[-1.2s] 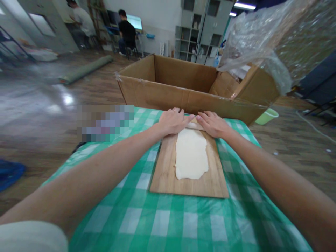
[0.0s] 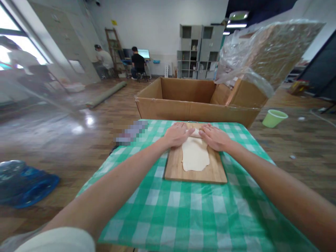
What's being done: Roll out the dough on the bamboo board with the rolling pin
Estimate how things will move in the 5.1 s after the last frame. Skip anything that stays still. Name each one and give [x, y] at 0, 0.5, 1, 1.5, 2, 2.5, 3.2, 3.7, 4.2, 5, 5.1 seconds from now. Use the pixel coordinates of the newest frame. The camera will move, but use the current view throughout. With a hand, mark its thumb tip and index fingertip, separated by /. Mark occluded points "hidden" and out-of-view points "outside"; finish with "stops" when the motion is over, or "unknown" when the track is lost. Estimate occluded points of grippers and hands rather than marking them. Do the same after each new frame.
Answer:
wooden rolling pin: [195, 135] [195, 129] [195, 132] [194, 140] [192, 134] [192, 131] [192, 143] [195, 139] [195, 138] [194, 147] [194, 148]
left hand: [193, 130]/[187, 126] [194, 123]/[195, 120] [194, 126]/[190, 122] [192, 152]/[186, 135] [191, 137]/[186, 130] [190, 123]/[189, 121] [187, 150]/[184, 141] [193, 132]/[187, 127] [193, 130]/[185, 123] [191, 144]/[185, 131] [189, 146]/[184, 133]
right hand: [200, 133]/[201, 131] [198, 125]/[198, 123] [198, 130]/[200, 125] [200, 154]/[200, 140] [196, 130]/[197, 127] [195, 128]/[192, 123] [194, 161]/[199, 142] [199, 130]/[196, 128] [198, 128]/[196, 127] [195, 160]/[204, 141] [195, 165]/[202, 144]

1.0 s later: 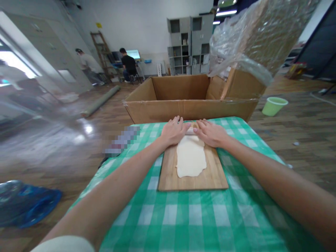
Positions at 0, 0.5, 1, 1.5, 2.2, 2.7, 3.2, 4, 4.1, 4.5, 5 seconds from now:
wooden rolling pin: [191, 132] [189, 145] [188, 135] [188, 131] [187, 150] [191, 142] [191, 140] [190, 154] [189, 155] [187, 153] [240, 143]
left hand: [189, 126]/[185, 122] [188, 156]/[180, 137] [186, 139]/[181, 131] [184, 123]/[184, 121] [182, 156]/[178, 145] [188, 133]/[182, 127] [188, 131]/[180, 123] [186, 147]/[179, 133] [184, 150]/[179, 135] [180, 138]/[179, 144] [192, 137]/[186, 130]
right hand: [194, 130]/[196, 124] [197, 158]/[197, 141] [191, 130]/[193, 126] [191, 128]/[187, 123] [190, 168]/[195, 143] [194, 131]/[192, 127] [193, 128]/[192, 126] [192, 167]/[200, 143] [192, 173]/[199, 146] [203, 155]/[198, 149] [248, 150]/[249, 153]

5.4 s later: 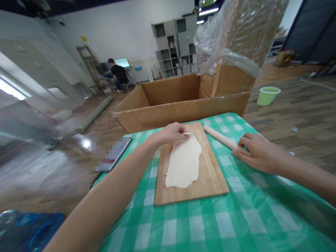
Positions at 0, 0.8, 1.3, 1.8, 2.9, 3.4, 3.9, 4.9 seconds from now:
wooden rolling pin: [232, 145] [220, 145] [209, 146] stops
flat sheet of white dough: [184, 160] [192, 154] [192, 172] [191, 170] [190, 172] [188, 170] [187, 169] [184, 172]
left hand: [189, 138]/[182, 138] [172, 137]/[174, 138] [180, 152]/[180, 155] [178, 150]/[180, 153] [178, 150]/[179, 150] [173, 152]/[174, 152] [168, 150]/[167, 153] [178, 141]/[176, 144]
right hand: [233, 149]/[240, 151] [183, 136]/[185, 145] [180, 151]/[187, 157] [179, 149]/[183, 153] [182, 151]/[179, 154] [187, 148]/[188, 152] [185, 150]/[191, 153] [179, 150]/[187, 154]

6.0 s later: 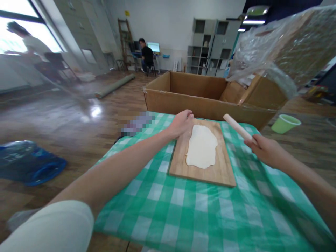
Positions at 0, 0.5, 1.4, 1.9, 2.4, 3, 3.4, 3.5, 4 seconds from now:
wooden rolling pin: [247, 137] [203, 138] [203, 131] [206, 146] [207, 138] [201, 128] [204, 137] [206, 139] [207, 147]
left hand: [192, 115]/[194, 115] [202, 131]/[198, 124] [202, 124]/[201, 118] [206, 157]/[199, 135] [206, 135]/[198, 124] [200, 123]/[201, 115] [203, 128]/[197, 119] [204, 134]/[196, 124] [202, 154]/[194, 134]
right hand: [244, 142]/[250, 149] [210, 137]/[213, 140] [208, 127]/[209, 126] [209, 165]/[217, 142] [211, 137]/[210, 129] [205, 122]/[203, 117] [207, 135]/[212, 128] [206, 143]/[213, 130] [205, 167]/[215, 142]

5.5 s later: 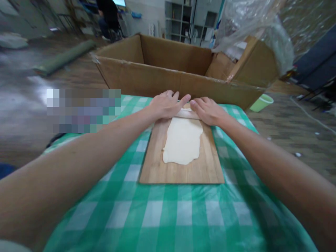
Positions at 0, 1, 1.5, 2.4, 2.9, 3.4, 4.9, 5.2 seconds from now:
wooden rolling pin: [187, 114] [184, 132] [184, 115] [182, 138] [185, 122] [185, 119] [182, 119] [181, 122]
left hand: [187, 101]/[182, 98] [186, 141]/[174, 119] [186, 103]/[180, 97] [178, 155]/[171, 130] [183, 116]/[177, 108] [182, 109]/[179, 104] [179, 105]/[181, 98] [181, 111]/[179, 104]
right hand: [191, 106]/[189, 104] [187, 151]/[198, 124] [191, 109]/[188, 103] [182, 176]/[196, 137] [192, 118]/[191, 113] [190, 111]/[189, 107] [188, 104]/[190, 99] [185, 110]/[191, 104]

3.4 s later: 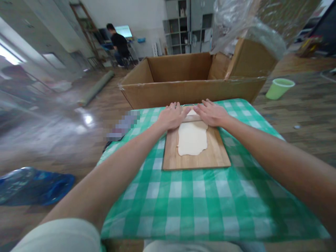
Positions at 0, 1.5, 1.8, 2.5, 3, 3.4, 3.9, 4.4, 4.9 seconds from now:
wooden rolling pin: [192, 118] [190, 119] [189, 122] [191, 127] [190, 119] [191, 117] [193, 128] [193, 137] [193, 120]
left hand: [188, 111]/[185, 107] [186, 107]/[187, 101] [187, 112]/[185, 106] [190, 125]/[181, 116] [188, 108]/[187, 103] [186, 106]/[189, 100] [192, 129]/[184, 120] [190, 145]/[182, 126] [192, 108]/[188, 103]
right hand: [195, 111]/[194, 107] [192, 105]/[194, 100] [190, 111]/[196, 105] [192, 129]/[197, 116] [190, 106]/[194, 97] unknown

